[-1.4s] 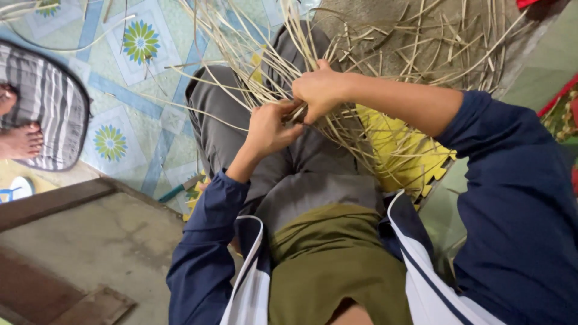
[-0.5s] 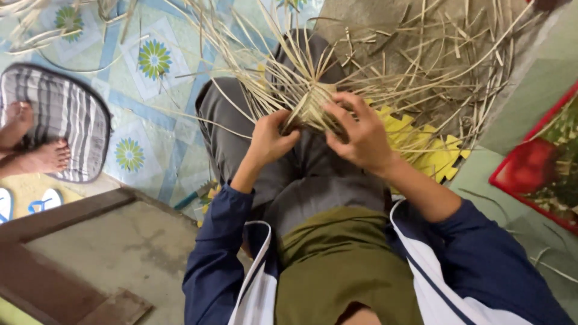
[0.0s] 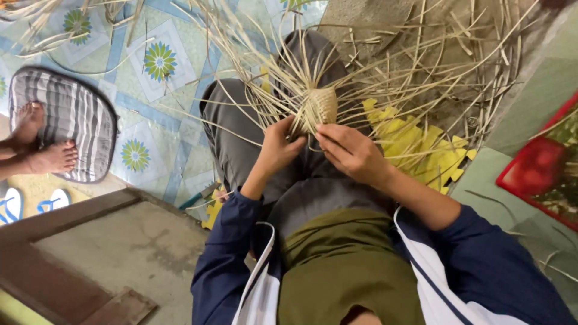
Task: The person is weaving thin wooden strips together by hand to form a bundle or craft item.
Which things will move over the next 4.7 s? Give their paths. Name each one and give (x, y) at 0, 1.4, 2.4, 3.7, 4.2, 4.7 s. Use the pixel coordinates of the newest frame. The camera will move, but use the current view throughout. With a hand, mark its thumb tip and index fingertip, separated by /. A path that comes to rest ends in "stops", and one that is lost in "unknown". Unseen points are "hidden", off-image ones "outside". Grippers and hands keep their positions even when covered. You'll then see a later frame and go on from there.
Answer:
small woven basket with long loose strips: (318, 107) (322, 125) stops
left hand: (307, 141)/(301, 134) (319, 128)/(322, 127) (311, 116)/(311, 127) (317, 121)/(315, 121) (312, 116)/(311, 118) (311, 118)/(311, 122)
right hand: (319, 144)/(315, 135) (320, 114)/(319, 108) (313, 104)/(312, 103) (319, 113)/(317, 108) (311, 115)/(314, 110) (314, 110)/(314, 109)

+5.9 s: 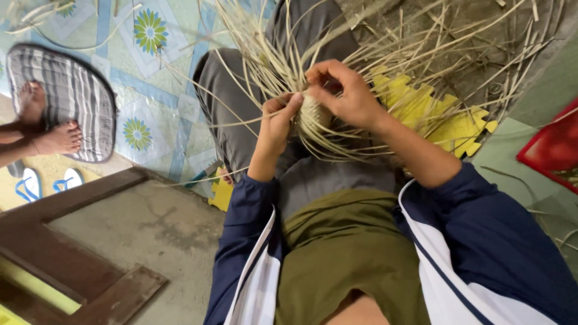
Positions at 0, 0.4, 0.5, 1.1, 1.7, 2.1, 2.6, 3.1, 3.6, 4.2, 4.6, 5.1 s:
small woven basket with long loose strips: (312, 110) (306, 108) (306, 108) (309, 105) (318, 92) (320, 98) (324, 95) (310, 99) stops
left hand: (302, 94)/(305, 102) (290, 95)/(293, 98) (302, 108)/(297, 104) (307, 126)/(299, 110) (314, 122)/(306, 107) (315, 127)/(311, 122) (315, 128)/(312, 124) (306, 124)/(306, 114) (305, 111)/(285, 93) (301, 118)/(290, 88) (306, 116)/(292, 89) (308, 116)/(300, 89)
right hand: (307, 96)/(309, 78) (308, 131)/(311, 88) (308, 131)/(313, 88) (321, 125)/(319, 85) (320, 118)/(320, 113) (319, 132)/(318, 125) (323, 123)/(327, 119) (315, 119)/(286, 86) (319, 107)/(306, 98) (326, 105)/(307, 91) (324, 103)/(306, 91) (324, 104)/(299, 88)

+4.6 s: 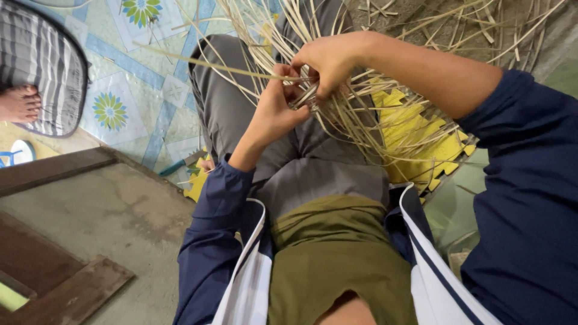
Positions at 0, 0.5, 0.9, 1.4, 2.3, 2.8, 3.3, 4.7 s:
left hand: (309, 108)/(298, 78) (311, 108)/(306, 79) (309, 111)/(306, 79) (313, 112)/(311, 76) (313, 109)/(304, 70) (308, 115)/(306, 78) (310, 116)/(310, 78) (314, 117)/(310, 99)
right hand: (327, 97)/(309, 83) (326, 99)/(302, 79) (326, 102)/(305, 81) (329, 104)/(300, 87) (328, 106)/(297, 79) (331, 101)/(307, 82) (332, 104)/(302, 85) (338, 105)/(312, 85)

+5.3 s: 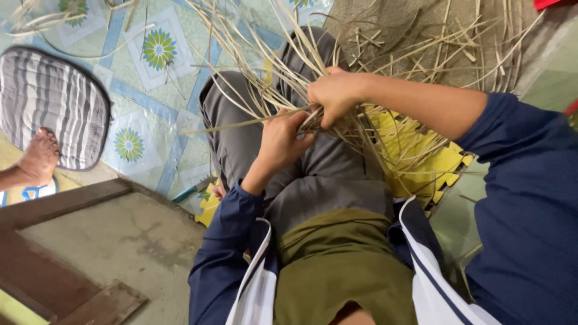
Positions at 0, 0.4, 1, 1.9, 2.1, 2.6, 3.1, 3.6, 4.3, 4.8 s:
small woven basket with long loose strips: (322, 113) (323, 65) (316, 60) (350, 17) (319, 44) (290, 92) (306, 94) (322, 96) (323, 101) (332, 103)
left hand: (313, 136)/(308, 125) (298, 118)/(282, 114) (347, 90)/(310, 62) (327, 83)/(320, 68) (313, 65)/(290, 37) (257, 27)/(270, 38) (275, 57)/(293, 66) (289, 67)/(304, 78) (323, 108)/(307, 93) (340, 100)/(330, 92)
right hand: (327, 127)/(326, 116) (322, 79)/(322, 72) (316, 54)/(313, 30) (342, 18)/(350, 27) (333, 27)/(320, 82) (362, 140)/(336, 132) (462, 108)/(460, 55) (341, 99)/(330, 87) (344, 97)/(341, 90) (339, 123)/(340, 122)

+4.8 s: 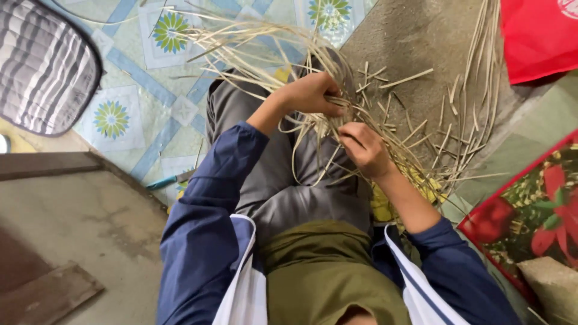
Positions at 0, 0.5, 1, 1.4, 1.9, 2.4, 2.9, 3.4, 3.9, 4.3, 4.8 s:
small woven basket with long loose strips: (332, 116) (326, 105) (325, 104) (324, 103) (323, 105) (322, 106) (321, 106) stops
left hand: (338, 115)/(330, 106) (329, 105)/(329, 104) (326, 104)/(330, 85) (325, 103)/(327, 88) (330, 100)/(325, 98) (332, 100)/(322, 104) (329, 103)/(324, 104) (326, 103)/(321, 107) (328, 107)/(322, 109) (327, 108)/(318, 110) (317, 103)/(305, 106)
right hand: (338, 135)/(338, 134) (343, 102)/(340, 95) (337, 98)/(342, 96) (336, 100)/(336, 87) (333, 97)/(334, 94) (334, 94)/(336, 93) (336, 104)/(335, 100) (332, 119)/(328, 107) (333, 107)/(332, 102) (332, 104)/(331, 100) (337, 114)/(337, 109)

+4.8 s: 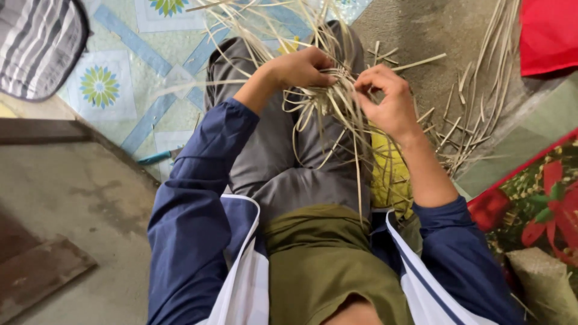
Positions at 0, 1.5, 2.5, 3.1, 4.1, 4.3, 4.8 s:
small woven basket with long loose strips: (332, 88) (343, 99) (330, 95) (323, 102) stops
left hand: (331, 82)/(319, 84) (334, 105)/(332, 103) (326, 108)/(318, 89) (305, 113)/(304, 107) (305, 115)/(305, 113) (304, 117)/(304, 114) (348, 133)/(364, 116)
right hand: (353, 95)/(354, 89) (344, 113)/(353, 86) (329, 112)/(328, 68) (321, 122)/(314, 101) (320, 126)/(313, 103) (319, 126)/(311, 103) (318, 119)/(317, 70)

